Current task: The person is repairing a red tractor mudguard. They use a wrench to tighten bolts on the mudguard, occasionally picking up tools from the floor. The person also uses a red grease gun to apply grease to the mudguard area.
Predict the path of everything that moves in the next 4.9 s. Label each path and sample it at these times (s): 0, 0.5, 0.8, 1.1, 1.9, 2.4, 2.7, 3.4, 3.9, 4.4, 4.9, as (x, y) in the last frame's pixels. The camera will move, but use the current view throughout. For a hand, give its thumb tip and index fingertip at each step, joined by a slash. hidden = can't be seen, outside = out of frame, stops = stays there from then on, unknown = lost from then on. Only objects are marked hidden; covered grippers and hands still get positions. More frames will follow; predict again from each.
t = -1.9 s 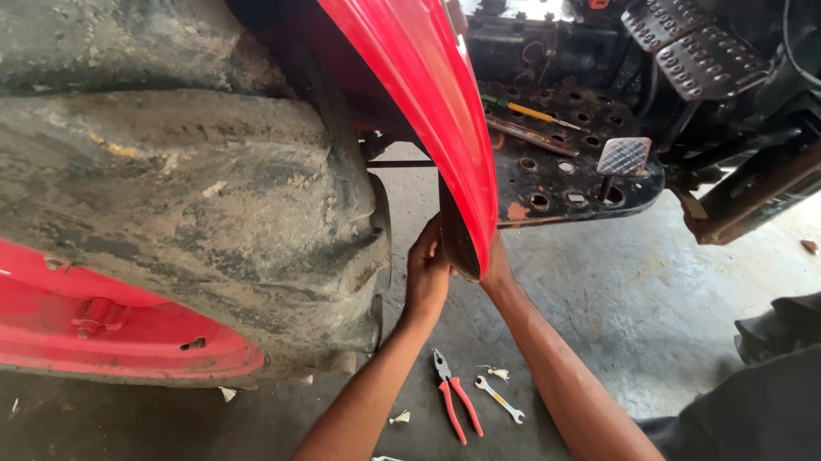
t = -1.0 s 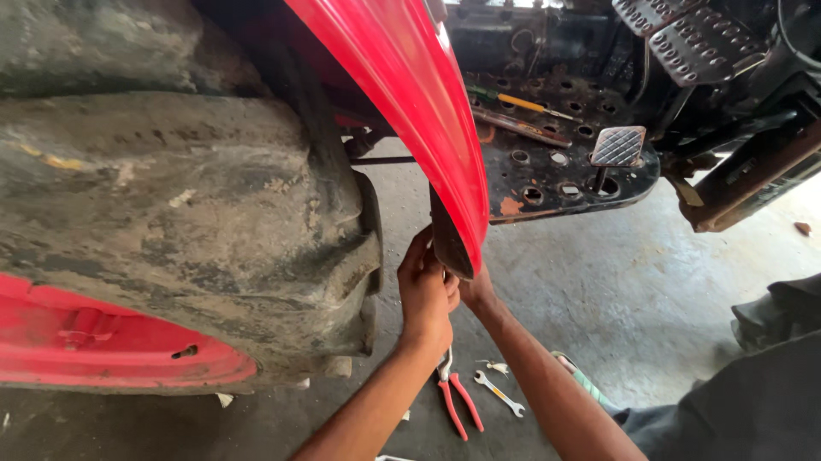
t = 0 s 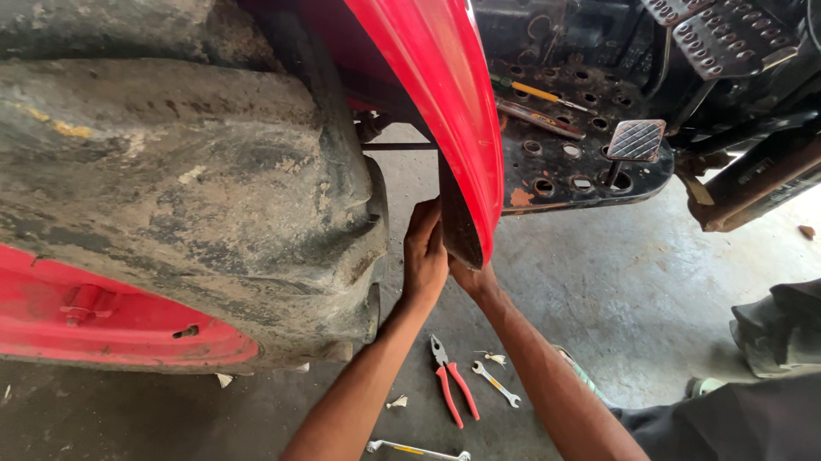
long offset ring wrench with yellow label: hidden hidden hidden hidden (443, 312) (435, 285) (459, 266) (459, 263) (457, 274) (455, 286) (452, 299)
left hand: (443, 217)/(450, 197) (452, 208)/(454, 205) (455, 207)/(451, 203) (453, 221)/(451, 217) (440, 232)/(451, 233) (437, 223)/(447, 214) (440, 217)/(445, 199) (444, 221)/(445, 202) (446, 212)/(446, 191) (446, 207)/(445, 193) (445, 230)/(457, 220)
right hand: (446, 238)/(443, 236) (445, 242)/(444, 243) (445, 248)/(445, 245) (445, 249)/(443, 237) (461, 231)/(467, 224) (454, 233)/(456, 219) (456, 231)/(458, 219) (452, 228)/(458, 211) (457, 219)/(457, 210) (458, 220)/(457, 211) (456, 228)/(464, 210)

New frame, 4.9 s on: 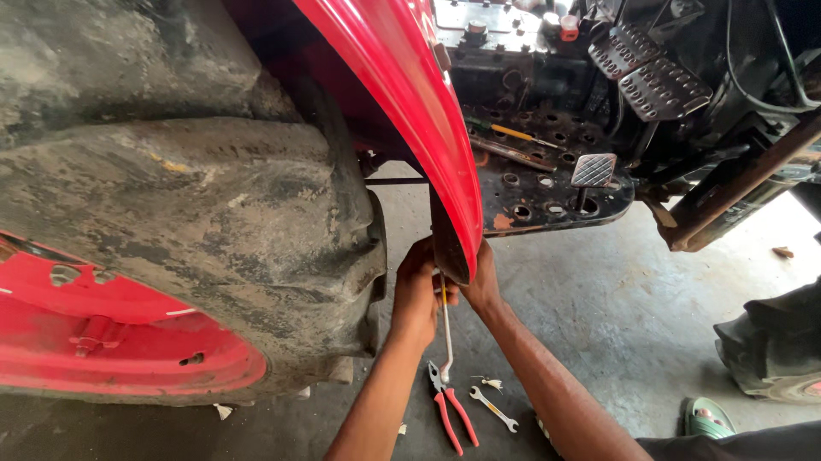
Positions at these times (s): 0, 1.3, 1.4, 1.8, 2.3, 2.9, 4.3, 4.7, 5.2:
long offset ring wrench with yellow label: (445, 314) (441, 284) (443, 286) (438, 280) (449, 320) hidden (436, 288) (428, 287) (433, 293)
left hand: (437, 252)/(447, 243) (443, 249)/(442, 231) (443, 248)/(444, 230) (441, 246)/(443, 228) (442, 251)/(451, 244) (438, 242)/(440, 226) (438, 233)/(441, 217) (433, 239)/(435, 225) (430, 233)/(433, 218)
right hand: (447, 253)/(453, 237) (448, 254)/(451, 243) (448, 254)/(453, 240) (447, 256)/(450, 242) (447, 260)/(449, 251) (450, 248)/(448, 240) (431, 291)/(432, 280) (421, 298)/(423, 278) (413, 244)/(416, 227)

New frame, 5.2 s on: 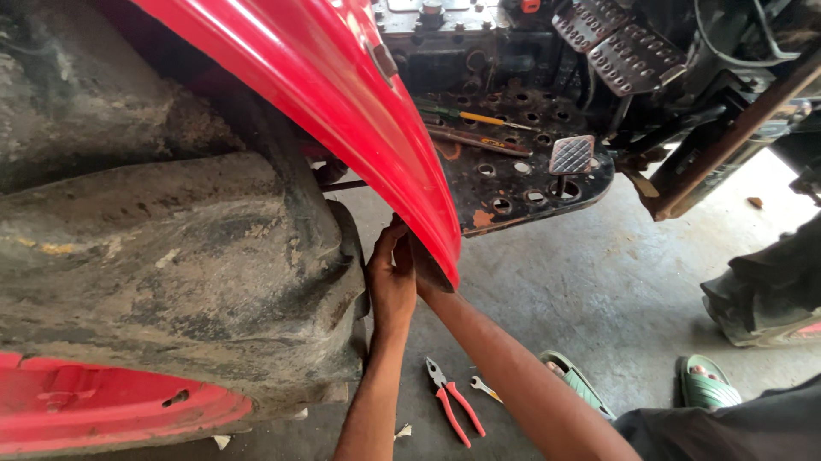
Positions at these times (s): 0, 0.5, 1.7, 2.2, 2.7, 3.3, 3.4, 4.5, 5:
long offset ring wrench with yellow label: (421, 302) (427, 307) hidden (435, 315) (427, 311) (419, 308) (417, 307) (431, 305) hidden
right hand: (394, 248)/(395, 229) (425, 305)/(420, 298) (393, 265)/(390, 254) (426, 289)/(421, 292) (398, 246)/(400, 231) (397, 268)/(398, 244) (411, 290)/(412, 271) (425, 304)/(424, 303) (406, 244)/(411, 242)

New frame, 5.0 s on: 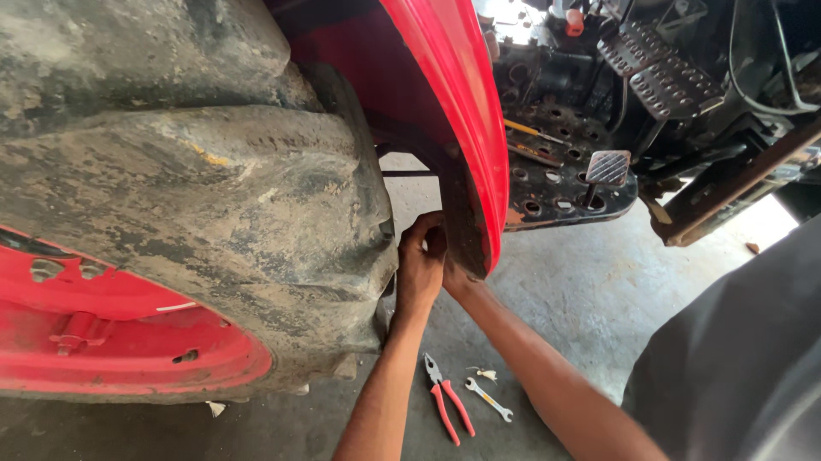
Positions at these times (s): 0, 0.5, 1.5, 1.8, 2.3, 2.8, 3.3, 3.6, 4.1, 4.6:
long offset ring wrench with yellow label: hidden hidden hidden (435, 300) (428, 243) (449, 288) (447, 281) (447, 280) hidden hidden
right hand: (431, 233)/(434, 232) (424, 270)/(432, 236) (430, 226)/(433, 208) (437, 264)/(430, 266) (425, 248)/(431, 225) (445, 280)/(435, 281) (434, 289)/(440, 264) (437, 287)/(428, 260) (423, 235)/(423, 226) (427, 222)/(422, 216)

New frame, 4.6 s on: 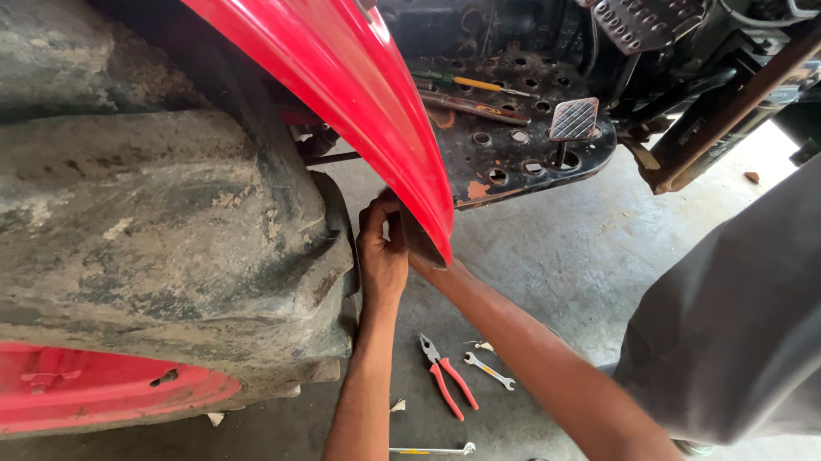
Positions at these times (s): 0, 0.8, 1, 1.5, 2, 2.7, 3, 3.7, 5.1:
long offset ring wrench with yellow label: hidden (420, 286) (415, 293) (420, 296) (426, 299) (416, 296) (412, 295) (427, 299) (463, 257)
left hand: (407, 218)/(404, 208) (395, 221)/(399, 203) (398, 224)/(403, 203) (399, 220)/(399, 205) (403, 222)/(405, 207) (402, 219)/(398, 202) (403, 222)/(404, 202) (419, 221)/(405, 203) (430, 221)/(404, 208)
right hand: (388, 213)/(383, 207) (412, 271)/(411, 276) (408, 276)/(413, 302) (384, 218)/(383, 204) (423, 274)/(418, 276) (383, 231)/(383, 212) (412, 284)/(412, 288) (427, 308)/(426, 300) (451, 220)/(447, 226)

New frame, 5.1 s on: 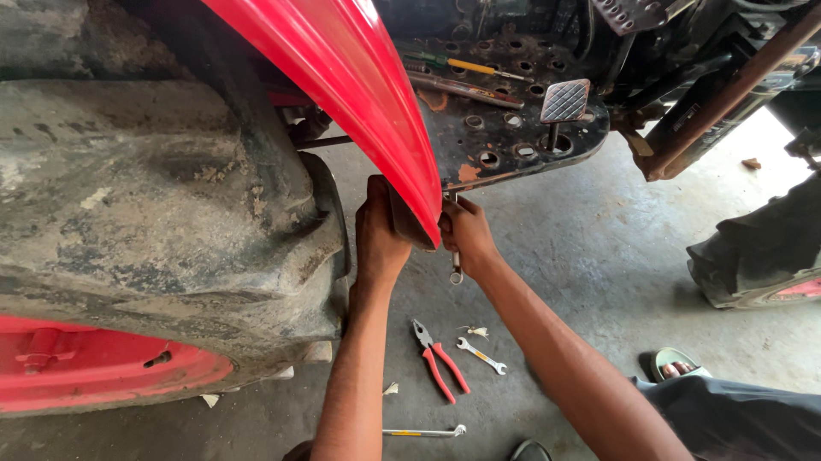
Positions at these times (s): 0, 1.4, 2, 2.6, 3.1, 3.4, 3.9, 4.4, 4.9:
long offset ring wrench with yellow label: (455, 238) (408, 208) (408, 208) (408, 208) (408, 208) (408, 208) hidden hidden hidden
long silver ring wrench: hidden (564, 340) (577, 356) (483, 305) (403, 283) (400, 271) (356, 201) (349, 167) hidden
left hand: (424, 201)/(399, 188) (385, 183)/(387, 174) (329, 196)/(318, 179) (353, 197)/(345, 196) (368, 169)/(364, 161) (367, 186)/(344, 167) (334, 176)/(343, 165) (328, 181)/(325, 159) (349, 176)/(351, 177)
right hand: (447, 204)/(442, 210) (547, 337)/(549, 340) (567, 345)/(564, 357) (477, 303)/(481, 311) (396, 281)/(399, 282) (388, 262)/(397, 260) (349, 246)/(356, 203) (345, 222)/(352, 195) (352, 216)/(358, 210)

